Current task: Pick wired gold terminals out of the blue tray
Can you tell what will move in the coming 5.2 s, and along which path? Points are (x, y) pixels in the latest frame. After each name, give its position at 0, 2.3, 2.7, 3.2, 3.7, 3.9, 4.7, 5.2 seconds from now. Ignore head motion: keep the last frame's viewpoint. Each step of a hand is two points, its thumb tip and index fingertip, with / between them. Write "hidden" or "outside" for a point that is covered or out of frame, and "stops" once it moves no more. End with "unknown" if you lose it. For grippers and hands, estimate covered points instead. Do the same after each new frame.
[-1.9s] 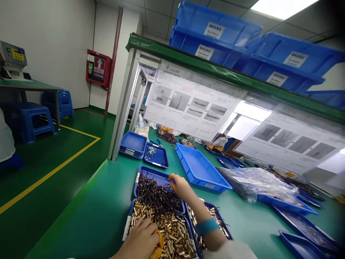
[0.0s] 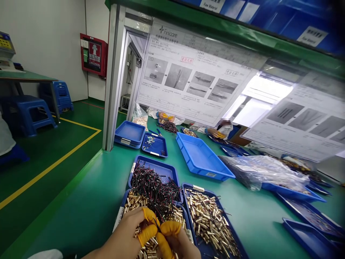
gold terminal with wire: hidden (155, 229) (159, 225) (160, 225) (157, 229) (157, 236) hidden hidden
left hand: (154, 225)/(156, 231) (152, 227)/(160, 230) (146, 222)/(154, 222) (149, 224)/(156, 223) (147, 228)/(155, 232) (147, 232)/(153, 239) (142, 231)/(157, 213) (143, 250)/(155, 247)

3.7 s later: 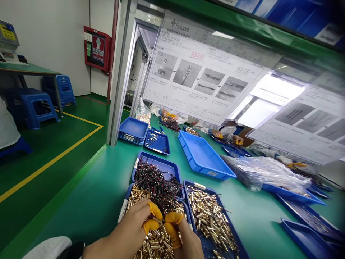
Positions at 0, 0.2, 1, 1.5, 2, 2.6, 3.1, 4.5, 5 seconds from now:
gold terminal with wire: hidden hidden hidden hidden (165, 219) (161, 225) (161, 218) (162, 225) (162, 225)
left hand: (150, 220)/(159, 224) (150, 224)/(157, 231) (145, 223)/(160, 207) (146, 240)/(158, 238) (157, 221)/(160, 226) (156, 224)/(159, 230) (155, 214)/(156, 213) (150, 218)/(163, 224) (152, 221)/(159, 225)
right hand: (170, 224)/(165, 226) (161, 227)/(163, 233) (180, 212)/(171, 207) (177, 213)/(170, 213) (167, 222)/(165, 222) (164, 223)/(158, 228) (165, 221)/(162, 223) (162, 229)/(162, 239) (163, 232)/(161, 240)

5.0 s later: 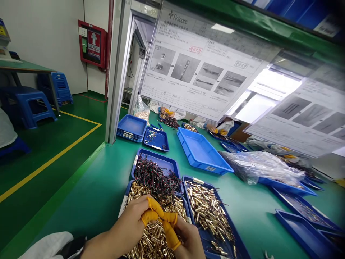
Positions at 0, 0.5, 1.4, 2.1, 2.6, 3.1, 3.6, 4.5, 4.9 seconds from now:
gold terminal with wire: hidden hidden hidden hidden (172, 203) (166, 210) (159, 218) (166, 212) (169, 209)
left hand: (152, 215)/(159, 219) (151, 222)/(159, 228) (153, 223)/(159, 224) (145, 216)/(158, 206) (149, 228)/(154, 232) (152, 216)/(154, 221) (149, 210)/(152, 217) (145, 209)/(148, 214) (142, 204)/(148, 194)
right hand: (162, 226)/(161, 234) (165, 222)/(162, 220) (169, 216)/(168, 214) (183, 209)/(178, 203) (174, 211)/(171, 204) (156, 218)/(157, 219) (168, 212)/(159, 217) (168, 217)/(168, 213) (166, 215)/(168, 205)

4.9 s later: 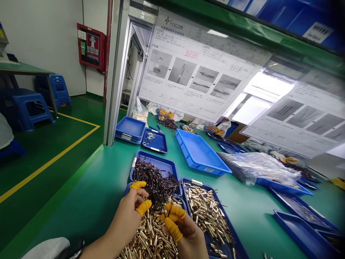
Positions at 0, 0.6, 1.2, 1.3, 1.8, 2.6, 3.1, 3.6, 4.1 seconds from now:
gold terminal with wire: (168, 212) (163, 219) (161, 218) (158, 216) (159, 217) (162, 216) (164, 216) (176, 213) (188, 210)
left hand: (140, 207)/(147, 197) (147, 233)/(156, 239) (146, 215)/(154, 221) (149, 210)/(157, 214) (155, 217)/(161, 218) (159, 220)/(161, 221) (156, 215)/(158, 214) (151, 228)/(159, 233) (153, 224)/(162, 221)
right hand: (165, 218)/(166, 208) (157, 230)/(162, 222) (161, 223)/(161, 232) (157, 226)/(156, 232) (163, 224)/(159, 225) (168, 220)/(167, 210) (170, 219)/(168, 222) (154, 242)/(164, 232) (187, 212)/(191, 210)

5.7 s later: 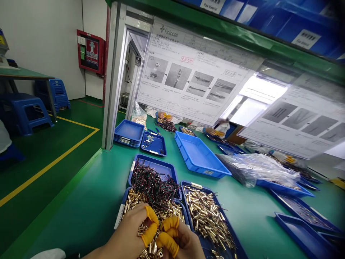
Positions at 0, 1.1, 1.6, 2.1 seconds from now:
left hand: (153, 222)/(154, 230) (150, 215)/(154, 218) (151, 218)/(153, 224) (150, 218)/(155, 223)

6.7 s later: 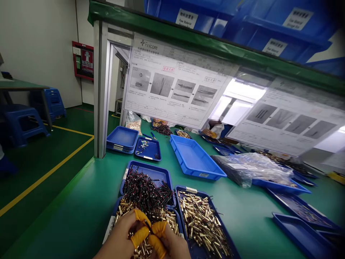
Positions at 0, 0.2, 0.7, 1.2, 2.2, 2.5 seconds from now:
gold terminal with wire: hidden (147, 228) (150, 231) (152, 234) (151, 230) (149, 226)
left hand: (148, 230)/(148, 231) (146, 225)/(142, 226) (147, 235)/(146, 242) (151, 232)/(148, 237) (148, 228)/(143, 226) (146, 225)/(145, 219)
right hand: (146, 239)/(149, 240) (146, 240)/(149, 242) (147, 243)/(152, 240) (155, 234)/(152, 225) unknown

